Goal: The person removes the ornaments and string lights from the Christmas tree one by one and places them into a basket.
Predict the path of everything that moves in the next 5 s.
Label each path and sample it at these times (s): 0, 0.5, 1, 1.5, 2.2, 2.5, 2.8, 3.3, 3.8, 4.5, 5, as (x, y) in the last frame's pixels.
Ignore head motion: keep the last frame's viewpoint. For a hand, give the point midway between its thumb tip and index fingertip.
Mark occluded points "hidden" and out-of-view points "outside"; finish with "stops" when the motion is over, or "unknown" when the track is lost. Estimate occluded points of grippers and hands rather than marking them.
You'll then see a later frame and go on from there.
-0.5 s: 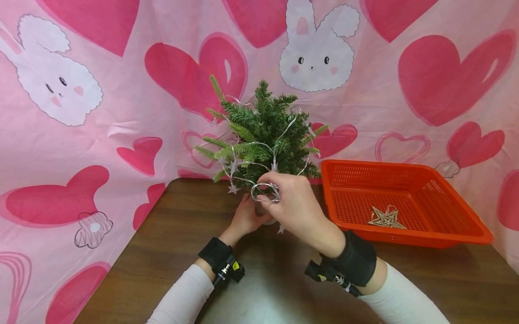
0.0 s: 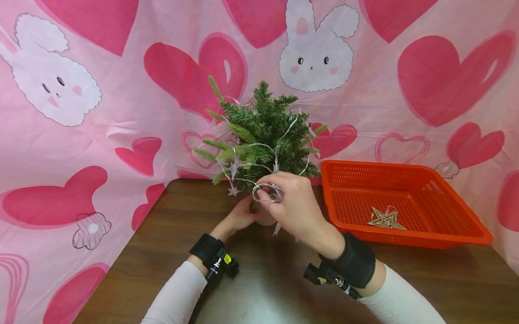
star string lights: (268, 192) (274, 199) (280, 207) (279, 209) (282, 207) (277, 208) (270, 211) (269, 211) (277, 211) (284, 203) (284, 199)
right hand: (257, 190) (259, 198) (267, 204) (272, 206) (277, 202) (267, 206) (255, 214) (252, 215) (255, 214) (264, 205) (263, 200)

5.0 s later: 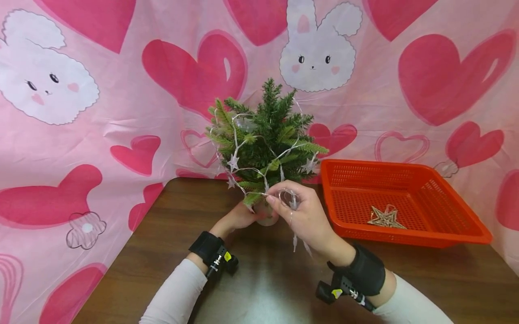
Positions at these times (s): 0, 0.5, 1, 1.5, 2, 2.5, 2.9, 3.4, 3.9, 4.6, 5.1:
star string lights: (287, 198) (293, 195) (300, 195) (307, 189) (303, 196) (292, 213) (285, 220) (284, 214) (286, 210) (306, 191) (300, 186)
right hand: (266, 199) (271, 194) (281, 192) (298, 184) (287, 195) (277, 200) (273, 207) (272, 206) (269, 205) (291, 187) (292, 181)

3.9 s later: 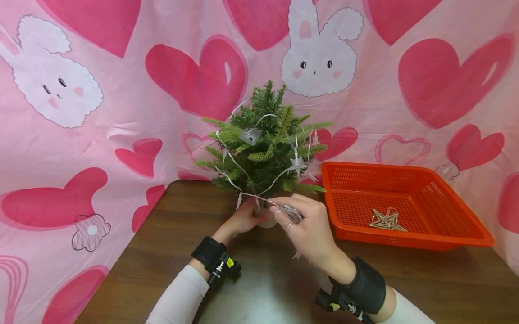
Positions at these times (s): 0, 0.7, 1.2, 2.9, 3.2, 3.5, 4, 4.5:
star string lights: (287, 212) (307, 194) (302, 190) (266, 206) (274, 200) (277, 197) (281, 195) (282, 195)
right hand: (270, 207) (292, 190) (294, 184) (247, 208) (256, 200) (258, 196) (263, 194) (263, 194)

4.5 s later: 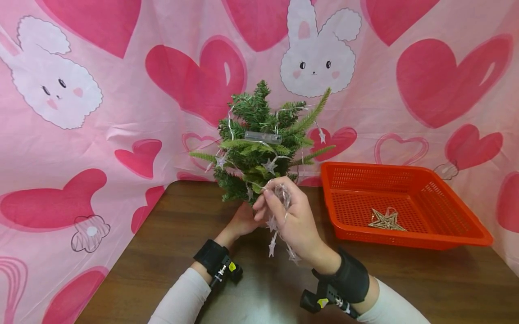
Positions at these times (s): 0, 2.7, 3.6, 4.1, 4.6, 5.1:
star string lights: (281, 195) (285, 204) (285, 198) (285, 197) (283, 200) (295, 196)
right hand: (262, 194) (276, 201) (274, 195) (271, 194) (271, 196) (274, 190)

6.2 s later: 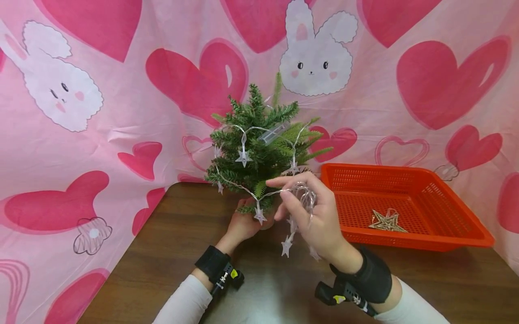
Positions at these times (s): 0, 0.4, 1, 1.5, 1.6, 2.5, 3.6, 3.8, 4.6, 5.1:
star string lights: (302, 195) (300, 201) (291, 203) (286, 208) (285, 208) (284, 204) (294, 192) (297, 191) (299, 187) (295, 190)
right hand: (282, 192) (289, 198) (280, 201) (272, 206) (273, 206) (267, 200) (274, 189) (278, 189) (284, 185) (278, 188)

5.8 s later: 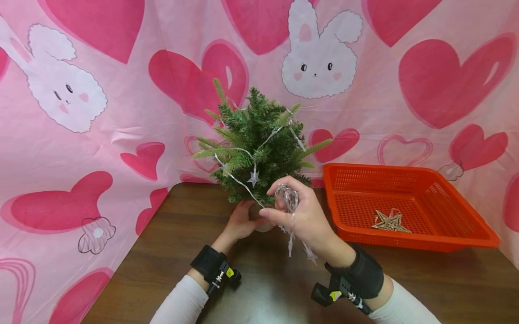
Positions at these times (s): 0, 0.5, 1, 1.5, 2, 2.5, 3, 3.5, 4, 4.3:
star string lights: (286, 198) (286, 200) (286, 198) (290, 196) (290, 196) (296, 191) (304, 188) (307, 181) (305, 179) (305, 175)
right hand: (265, 203) (264, 204) (265, 197) (267, 194) (269, 192) (274, 185) (281, 181) (291, 174) (292, 171) (294, 166)

